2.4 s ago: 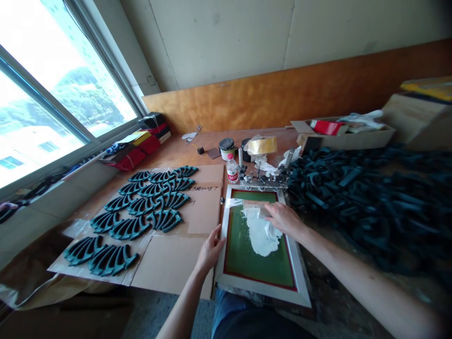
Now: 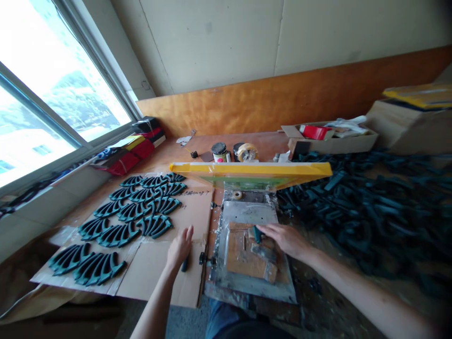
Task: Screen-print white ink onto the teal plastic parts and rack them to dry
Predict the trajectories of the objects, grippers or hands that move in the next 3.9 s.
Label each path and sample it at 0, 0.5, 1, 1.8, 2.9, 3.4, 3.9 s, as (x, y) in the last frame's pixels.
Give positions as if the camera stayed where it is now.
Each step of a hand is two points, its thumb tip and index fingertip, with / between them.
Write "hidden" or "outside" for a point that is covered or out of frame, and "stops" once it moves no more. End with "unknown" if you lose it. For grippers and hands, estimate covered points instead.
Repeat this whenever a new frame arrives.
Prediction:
screen printing frame with green mesh: (249, 175) (250, 225) (247, 247) (246, 248) (265, 175) (265, 175) (246, 243)
small ink squeegee: (247, 184) (247, 184) (238, 236) (248, 200) hidden hidden (250, 200)
teal plastic handle part: (260, 234) hidden hidden hidden hidden (170, 254) (170, 254)
left hand: (192, 225)/(194, 226) (191, 209)/(201, 212) (210, 245)/(210, 234) (203, 234)/(205, 227) unknown
right hand: (276, 231)/(260, 225) (279, 223)/(269, 216) (255, 240)/(252, 243) (252, 203)/(250, 186) (307, 207)/(297, 204) (261, 234)/(258, 229) unknown

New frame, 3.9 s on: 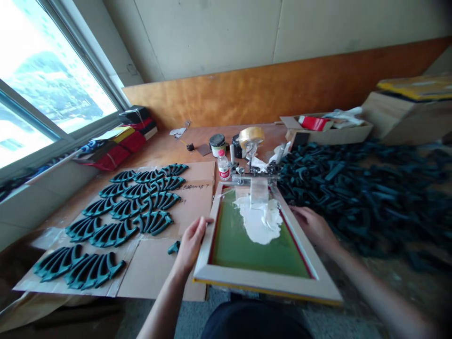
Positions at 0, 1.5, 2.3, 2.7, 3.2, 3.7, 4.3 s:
screen printing frame with green mesh: (257, 235) (271, 200) (264, 166) (264, 166) (271, 162) (257, 235) (253, 235)
small ink squeegee: (259, 192) (259, 192) (259, 192) (259, 192) (259, 192) (259, 192) (257, 233)
teal plastic handle part: hidden (262, 233) (167, 258) (171, 260) (170, 261) stops
teal plastic handle part: hidden hidden hidden (330, 199) (260, 228) hidden hidden
left hand: (205, 219)/(212, 217) (200, 187)/(210, 187) (177, 251)/(180, 261) (177, 256)/(175, 274) (190, 167)/(209, 167) (206, 231)/(213, 229) (216, 243)/(213, 233)

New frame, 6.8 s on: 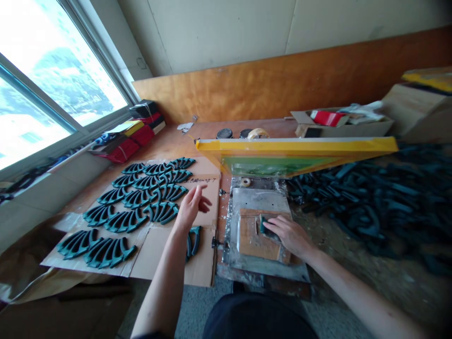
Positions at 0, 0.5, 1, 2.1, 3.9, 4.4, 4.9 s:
screen printing frame with green mesh: (286, 154) (263, 226) (259, 228) (282, 187) (277, 158) stops
small ink squeegee: hidden (265, 186) (264, 224) (265, 160) stops
teal plastic handle part: (268, 225) hidden hidden (271, 225) hidden hidden (251, 236)
white tissue: (289, 149) (289, 149) (289, 149) (289, 149) (289, 149) (289, 149) (305, 188)
left hand: (199, 189)/(205, 191) (213, 214)/(220, 212) (223, 231)/(221, 224) (204, 174)/(216, 177) unknown

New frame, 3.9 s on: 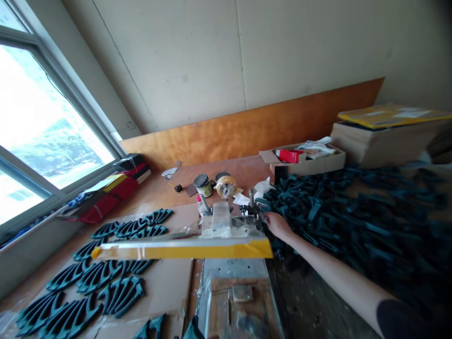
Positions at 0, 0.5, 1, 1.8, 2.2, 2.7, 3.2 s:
teal plastic handle part: hidden hidden (219, 330) (205, 332) stops
white tissue: (263, 188) (263, 188) (284, 235) outside outside outside outside
right hand: (267, 219)/(263, 220) (252, 210)/(251, 212) (282, 228)/(282, 223) (281, 323)/(257, 315) outside outside outside

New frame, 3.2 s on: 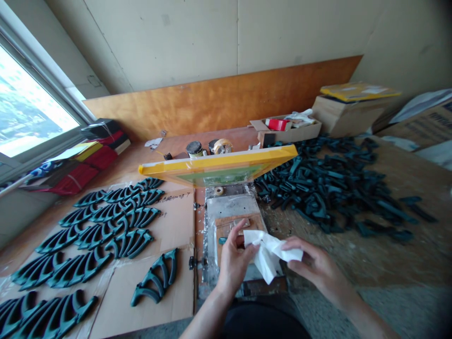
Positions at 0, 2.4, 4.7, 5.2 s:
white tissue: (270, 252) (284, 230) hidden hidden
clear plastic bottle with red label: hidden (171, 211) (180, 228) (195, 170)
left hand: (259, 244)/(246, 222) (175, 201)/(164, 200) (185, 218)/(180, 211) (201, 165)/(196, 163)
right hand: (289, 259)/(281, 254) (292, 226)/(289, 224) unknown

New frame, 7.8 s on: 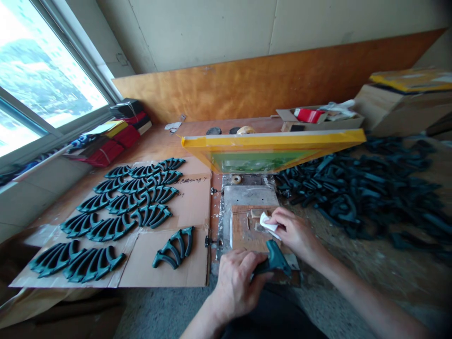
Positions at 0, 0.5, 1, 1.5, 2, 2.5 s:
teal plastic handle part: (273, 260) (270, 257) (268, 254) (260, 259) (272, 253) (273, 262)
white tissue: (270, 224) (272, 237) (297, 229) (279, 251) (293, 228) (277, 245)
right hand: (271, 225)/(268, 230) (272, 237)/(270, 243) (301, 218)/(296, 212) (276, 246)/(268, 236) (292, 229)/(292, 220) (276, 242)/(278, 243)

